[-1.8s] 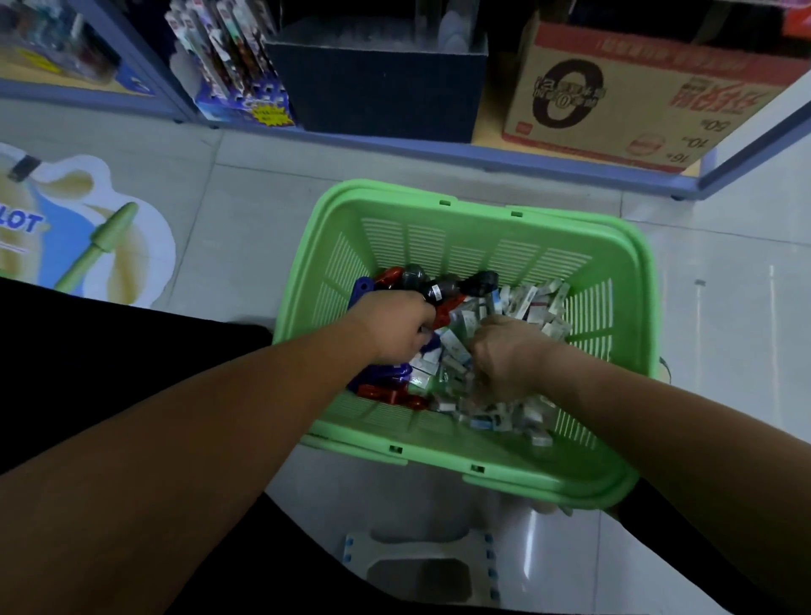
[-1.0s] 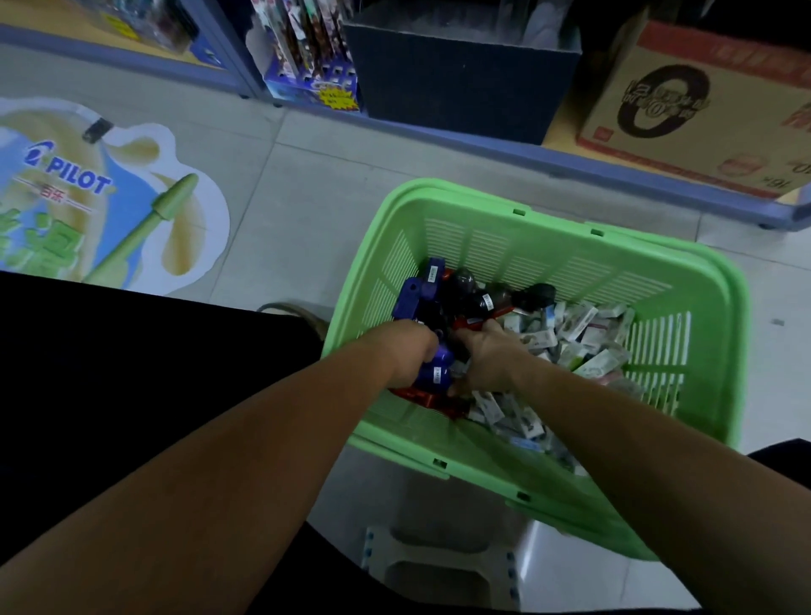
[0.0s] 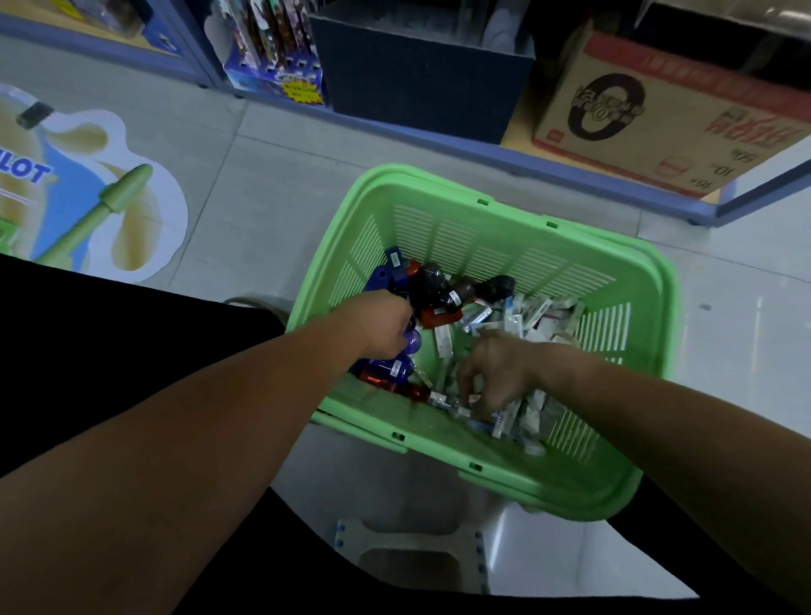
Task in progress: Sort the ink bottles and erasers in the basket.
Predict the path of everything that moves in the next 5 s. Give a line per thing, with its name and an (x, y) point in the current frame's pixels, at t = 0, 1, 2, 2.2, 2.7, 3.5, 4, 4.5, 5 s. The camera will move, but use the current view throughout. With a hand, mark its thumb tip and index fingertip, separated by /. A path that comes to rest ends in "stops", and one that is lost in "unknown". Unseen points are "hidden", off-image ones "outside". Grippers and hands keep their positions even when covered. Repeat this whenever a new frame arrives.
pile of white erasers: (513, 361) (510, 381) (516, 361) (521, 354) (518, 362) (522, 363) (524, 355) (514, 360) (516, 386)
small white eraser: hidden hidden hidden hidden hidden hidden (412, 362) (443, 336) (478, 346)
left hand: (400, 337)/(396, 336) (404, 369)/(417, 375) (408, 364)/(411, 364) (372, 343)/(386, 347) (411, 357)/(416, 343) (407, 364)/(428, 332) (404, 360)/(420, 347) (424, 343)/(434, 326) (458, 380)/(473, 369)
right hand: (475, 413)/(468, 407) (503, 360)/(507, 334) (446, 386)/(433, 363) (428, 398)/(415, 367) (426, 396)/(448, 389) (447, 408)/(449, 382) (418, 398)/(444, 395) (448, 393)/(445, 375) (486, 327)/(486, 324)

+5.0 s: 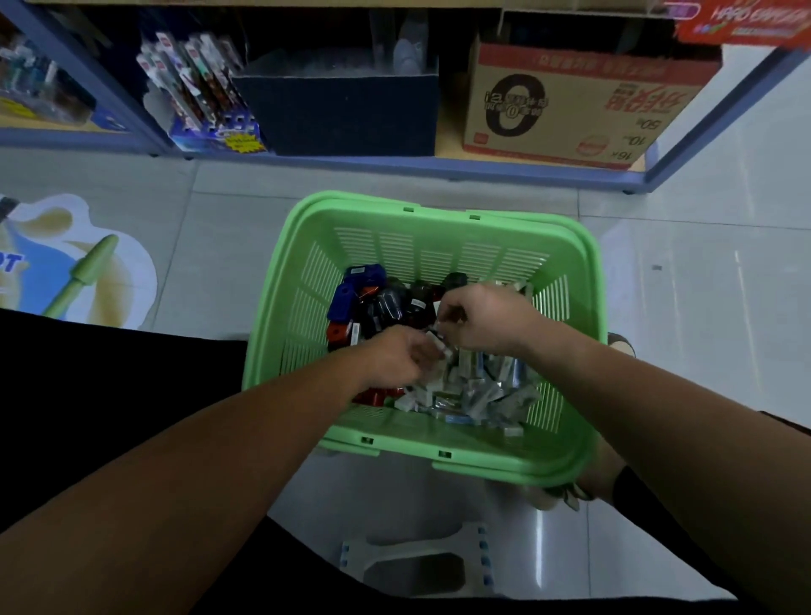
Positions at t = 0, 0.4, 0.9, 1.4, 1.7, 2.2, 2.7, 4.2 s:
pile of white erasers: (482, 374) (487, 344) (463, 346) stops
left hand: (426, 379)/(440, 366) (358, 380)/(357, 384) (343, 332)/(371, 322) (367, 352)/(371, 352) (373, 362)/(369, 343) (373, 345)/(375, 317) (374, 346)/(391, 333) (372, 305)/(376, 279)
right hand: (440, 323)/(440, 321) (405, 401)/(411, 382) (388, 375)/(382, 350) (411, 337)/(402, 319) (423, 317)/(424, 289) (412, 326)/(417, 284) (424, 320)/(424, 297) (418, 316)/(419, 286)

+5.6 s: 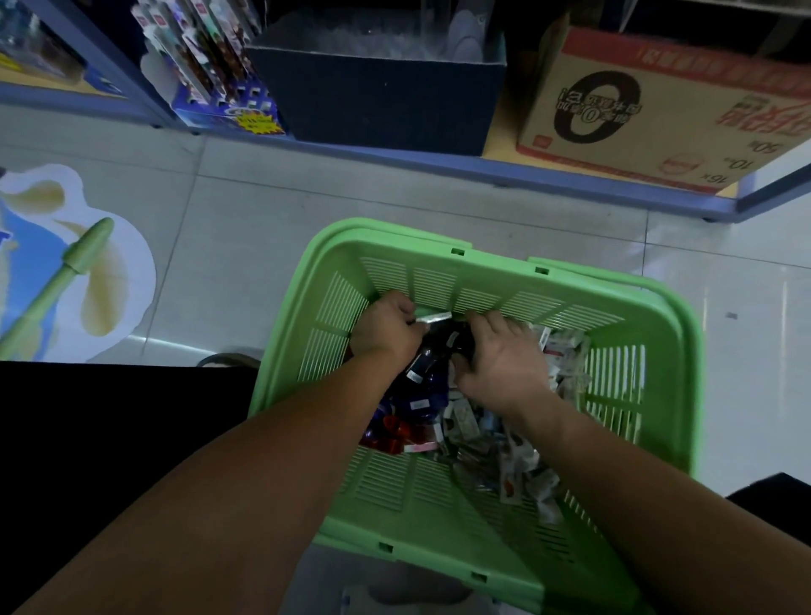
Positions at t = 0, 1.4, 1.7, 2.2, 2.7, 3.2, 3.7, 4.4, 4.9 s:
pile of white erasers: (507, 425) (507, 425) (507, 425) (507, 425) (507, 425) (507, 425) (522, 423) stops
small white eraser: (433, 317) (470, 349) hidden hidden hidden hidden hidden hidden hidden
small white eraser: hidden hidden hidden hidden (401, 359) (451, 368) hidden hidden hidden
left hand: (426, 323)/(416, 313) (452, 341)/(461, 350) (373, 363)/(381, 355) (404, 348)/(384, 357) (404, 371)/(407, 344) (458, 346)/(445, 355) (425, 397)/(414, 365) (378, 342)/(395, 324) (419, 413)/(425, 378)
right hand: (454, 353)/(469, 314) (494, 297)/(487, 310) (445, 366)/(441, 350) (437, 387)/(449, 333) (437, 387)/(449, 327) (463, 312)/(469, 339) (438, 424)/(434, 358) (435, 428)/(438, 361) (460, 420)/(465, 383)

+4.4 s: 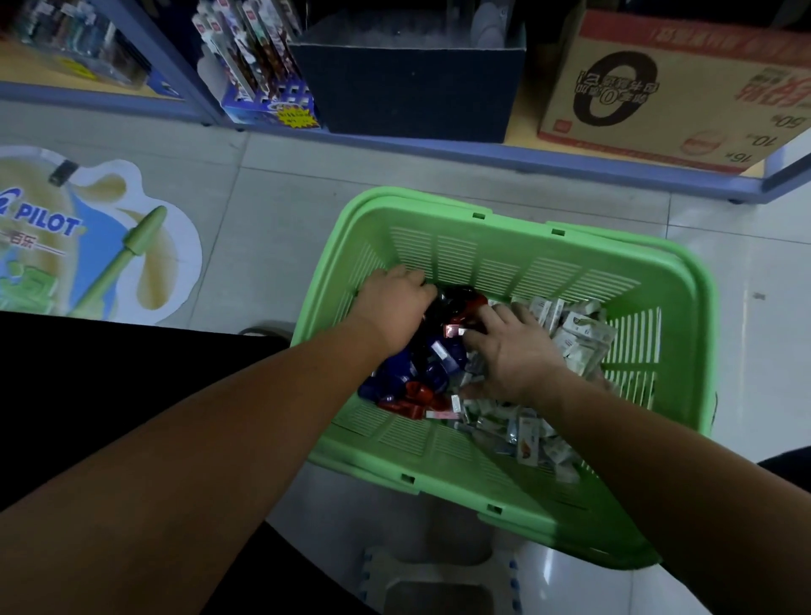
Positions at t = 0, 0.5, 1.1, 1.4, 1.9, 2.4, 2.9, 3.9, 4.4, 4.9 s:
left hand: (402, 311)/(419, 296) (440, 380)/(446, 349) (408, 348)/(428, 329) (389, 369)/(422, 332) (416, 355)/(416, 327) (445, 347)/(465, 309) (428, 352)/(426, 328) (463, 342)/(467, 317) (435, 343)/(449, 324) (440, 406)/(460, 351)
right hand: (455, 393)/(459, 333) (479, 384)/(485, 354) (451, 417)/(442, 375) (445, 418)/(431, 375) (461, 411)/(467, 388) (467, 377)/(461, 337) (466, 377)/(470, 341) (474, 375)/(485, 328) (463, 393)/(475, 344) (456, 408)/(457, 361)

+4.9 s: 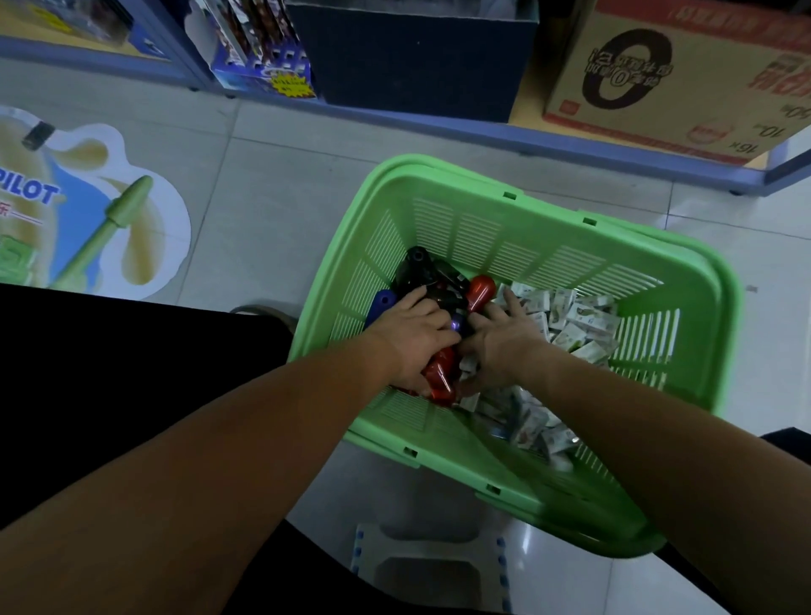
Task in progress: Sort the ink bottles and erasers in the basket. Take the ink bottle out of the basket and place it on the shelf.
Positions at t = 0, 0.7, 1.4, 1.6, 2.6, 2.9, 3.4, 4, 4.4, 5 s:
red ink bottle: hidden hidden (444, 341) (432, 299) outside outside outside outside outside outside
red ink bottle: (479, 293) (479, 293) (464, 286) (459, 284) outside outside outside outside stops
pile of white erasers: (545, 370) (489, 304) stops
left hand: (435, 390)/(456, 336) (431, 336)/(440, 328) (443, 358)/(453, 322) (435, 320)/(436, 282) outside outside outside outside outside outside
right hand: (451, 393)/(452, 345) (470, 332)/(473, 331) (476, 321)/(466, 294) (460, 298)/(455, 281) outside outside outside outside outside outside

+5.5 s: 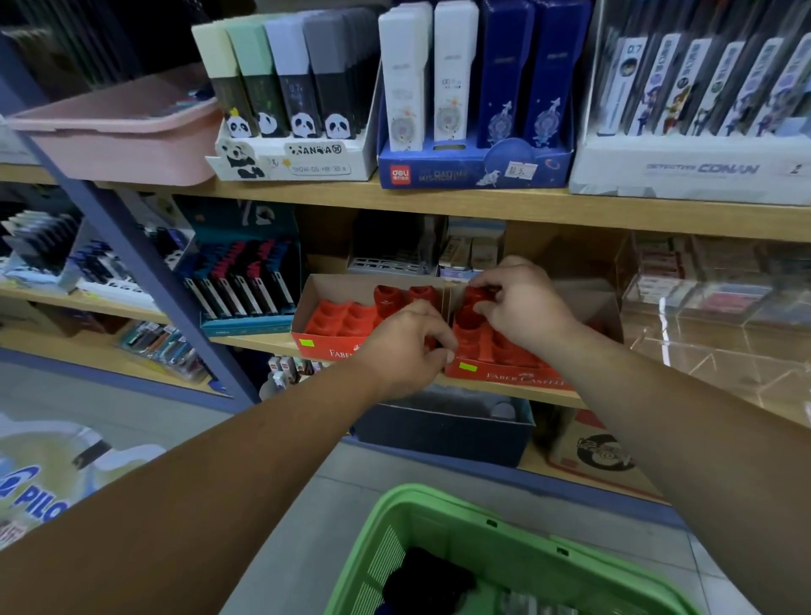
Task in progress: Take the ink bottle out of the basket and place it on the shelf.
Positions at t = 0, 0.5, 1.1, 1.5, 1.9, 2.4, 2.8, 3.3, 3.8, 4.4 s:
blue ink bottle: hidden hidden outside outside outside outside outside outside (453, 444) (407, 314)
blue ink bottle: hidden hidden outside outside (485, 605) outside outside outside (505, 409) (465, 283)
left hand: (451, 354)/(456, 352) (431, 375)/(430, 379) outside outside outside outside outside outside/(486, 601) (466, 436)/(447, 402) (414, 323)/(411, 299)
right hand: (477, 303)/(468, 284) (446, 342)/(472, 354) outside outside/(440, 614) outside/(484, 607) outside outside outside/(484, 605) (450, 381)/(462, 380) (455, 292)/(464, 256)

